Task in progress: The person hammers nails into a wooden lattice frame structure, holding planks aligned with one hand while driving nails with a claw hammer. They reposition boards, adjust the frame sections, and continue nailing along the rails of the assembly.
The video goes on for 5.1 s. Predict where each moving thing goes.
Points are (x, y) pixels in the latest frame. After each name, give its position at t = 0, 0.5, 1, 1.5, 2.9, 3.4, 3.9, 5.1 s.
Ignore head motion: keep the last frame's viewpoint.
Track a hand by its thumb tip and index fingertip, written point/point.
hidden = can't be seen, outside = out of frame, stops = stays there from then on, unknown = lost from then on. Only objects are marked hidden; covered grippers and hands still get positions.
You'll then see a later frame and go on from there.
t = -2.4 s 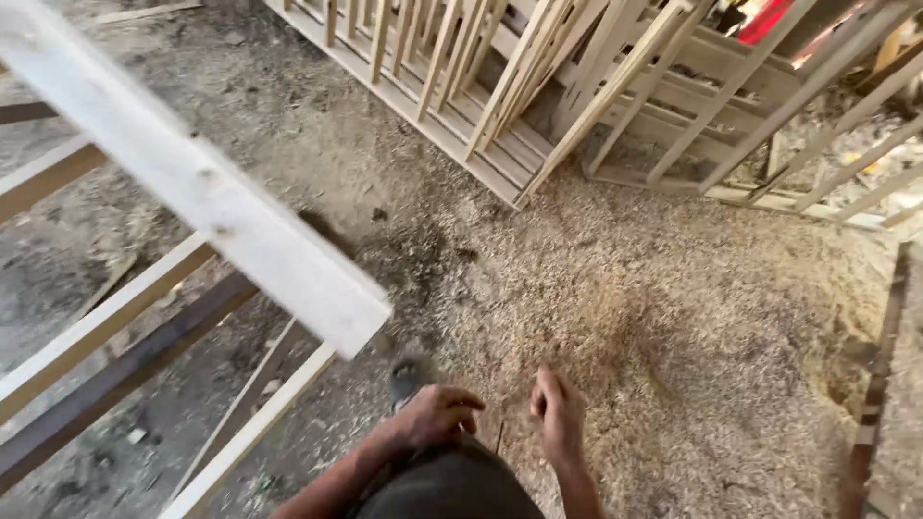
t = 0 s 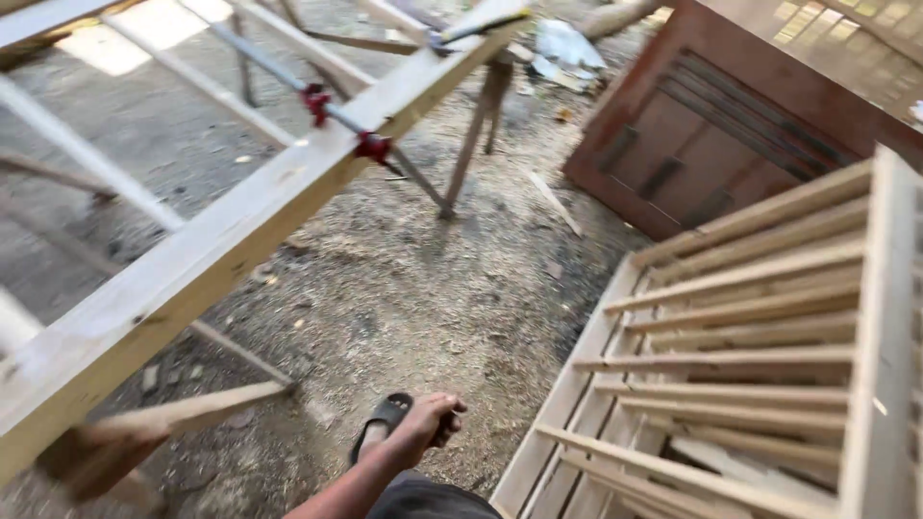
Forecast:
claw hammer with yellow and grey handle: (476, 30) (476, 30) (476, 30) (476, 30) (476, 30) (476, 30) (476, 30) (486, 12)
handful of nails: hidden hidden hidden (574, 477) hidden hidden (617, 141) hidden
left hand: (456, 394)/(464, 404) (467, 393)/(476, 405) (585, 413)/(602, 438) (600, 440)/(614, 462) (578, 364)/(591, 385) (579, 236)/(591, 241) (629, 131)/(633, 140) outside

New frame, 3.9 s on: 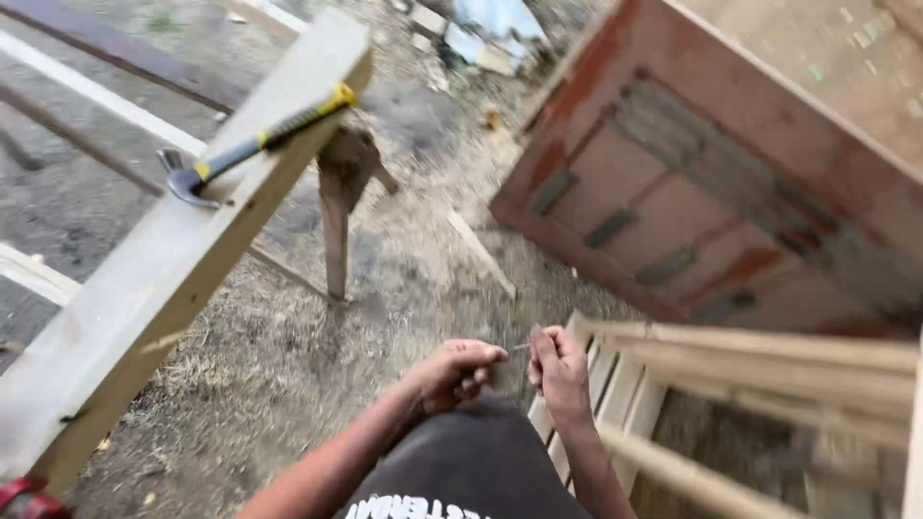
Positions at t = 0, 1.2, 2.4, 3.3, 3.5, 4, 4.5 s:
claw hammer with yellow and grey handle: (248, 148) (244, 107) outside outside outside outside outside
handful of nails: (473, 381) hidden outside outside outside outside outside
left hand: (491, 358)/(500, 370) (256, 77)/(278, 84) outside outside outside outside outside
right hand: (534, 340)/(532, 359) (299, 83)/(292, 92) outside outside outside outside outside

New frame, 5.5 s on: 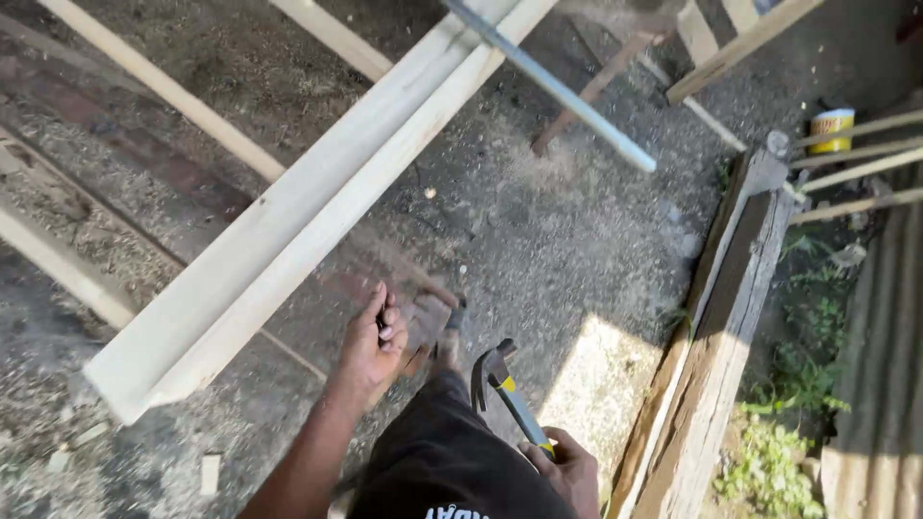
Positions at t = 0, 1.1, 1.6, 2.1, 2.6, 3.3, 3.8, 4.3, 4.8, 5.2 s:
claw hammer with yellow and grey handle: (522, 415) (574, 23) outside (609, 4) (610, 7) outside outside outside outside outside
handful of nails: (382, 323) (415, 227) (332, 103) (343, 6) outside hidden hidden hidden hidden hidden
left hand: (376, 284)/(385, 299) (371, 224)/(392, 212) (303, 93)/(326, 98) outside outside outside outside (498, 1)/(494, 9) (492, 3)/(493, 9) (397, 25)/(402, 31)
right hand: (528, 443)/(537, 436) (573, 47)/(575, 51) (571, 25)/(572, 30) (596, 25)/(597, 32) (604, 25)/(604, 32) outside outside (558, 8)/(563, 23) (564, 17)/(568, 34) outside/(597, 24)

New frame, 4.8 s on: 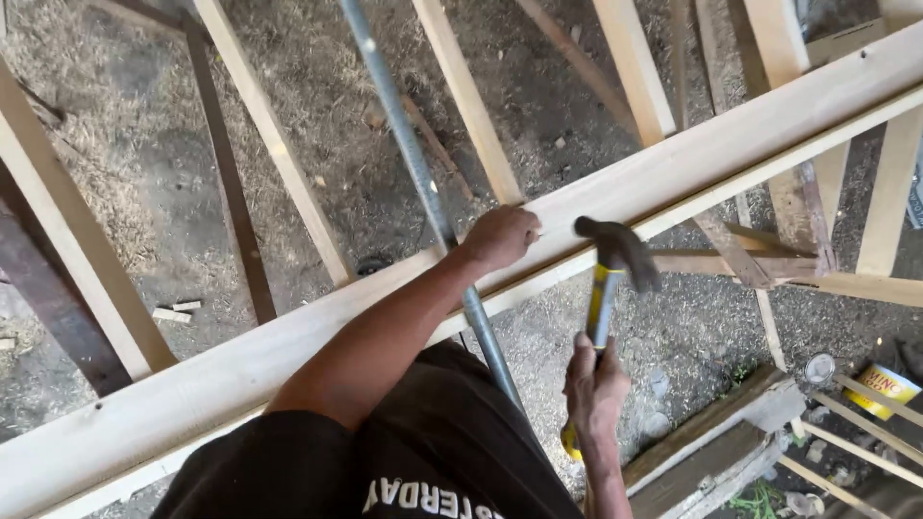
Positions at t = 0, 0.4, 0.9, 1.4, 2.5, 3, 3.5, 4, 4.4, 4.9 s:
claw hammer with yellow and grey handle: (598, 314) (639, 363) (656, 413) (640, 346) (655, 350) (585, 298) (521, 304) (442, 340) (474, 392) (489, 407)
left hand: (526, 239)/(524, 243) (402, 203)/(410, 204) (513, 219)/(499, 236) (516, 216)/(505, 232) (518, 213)/(493, 232) (428, 192)/(431, 208) (304, 291)/(320, 279) (418, 393)/(418, 315) (452, 452)/(467, 371) (446, 450)/(454, 443)
right hand: (578, 343)/(576, 351) (619, 377)/(607, 379) (628, 425)/(618, 420) (616, 362)/(608, 364) (589, 335)/(580, 343) (575, 327)/(586, 343) (480, 333)/(488, 338) (432, 382)/(439, 377) (461, 434)/(467, 432) (462, 443)/(469, 444)

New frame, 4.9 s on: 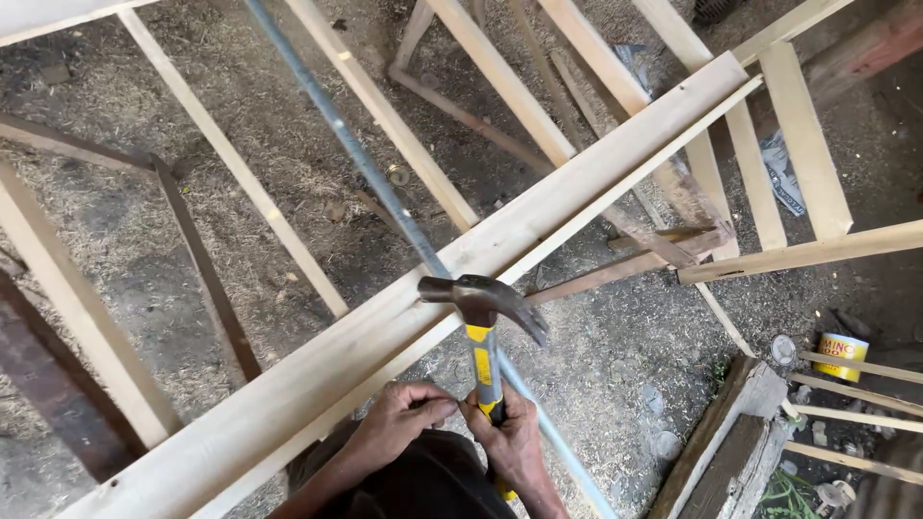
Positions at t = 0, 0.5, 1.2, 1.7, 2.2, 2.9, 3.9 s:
claw hammer with yellow and grey handle: (485, 366) (470, 357) (421, 385) (476, 381) (486, 427) (452, 373) (417, 361)
left hand: (456, 415)/(462, 414) (350, 328)/(352, 325) (366, 337)/(365, 334) (278, 326)/(285, 323) (282, 338)/(288, 343) (284, 338)/(289, 341) (419, 364)/(441, 374)
right hand: (469, 405)/(476, 405) (441, 398)/(452, 390) (429, 415)/(443, 409) (460, 407)/(458, 409) (425, 417)/(428, 408) (439, 400)/(454, 395) (427, 388)/(431, 380)

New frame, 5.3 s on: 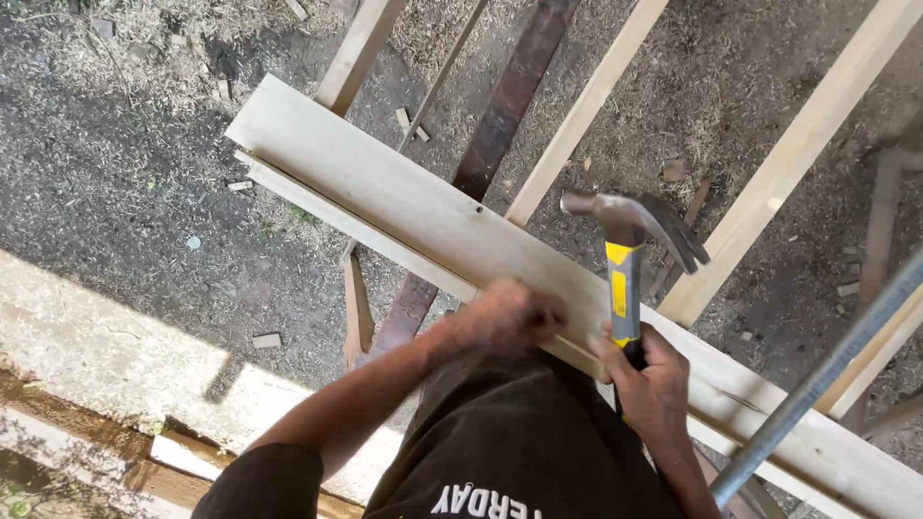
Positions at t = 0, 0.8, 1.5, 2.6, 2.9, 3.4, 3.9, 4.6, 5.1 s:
claw hammer with yellow and grey handle: (623, 293) (592, 318) (601, 319) (566, 328) (721, 461) (713, 385) (635, 356) (655, 387) (544, 314)
handful of nails: hidden hidden hidden hidden hidden hidden hidden (444, 447) outside
left hand: (548, 327)/(554, 317) (493, 257)/(499, 252) (483, 247)/(483, 248) (432, 139)/(440, 140) (438, 139)/(446, 138) (442, 136)/(451, 135) (440, 123)/(452, 119) (432, 414)/(451, 418) (411, 499)/(421, 481)
right hand: (599, 345)/(608, 337) (613, 367)/(605, 371) (614, 366)/(609, 373) (583, 377)/(597, 371) (618, 384)/(613, 387) (594, 357)/(599, 356) (589, 365)/(608, 354) (628, 443)/(632, 449) (559, 344)/(578, 332)

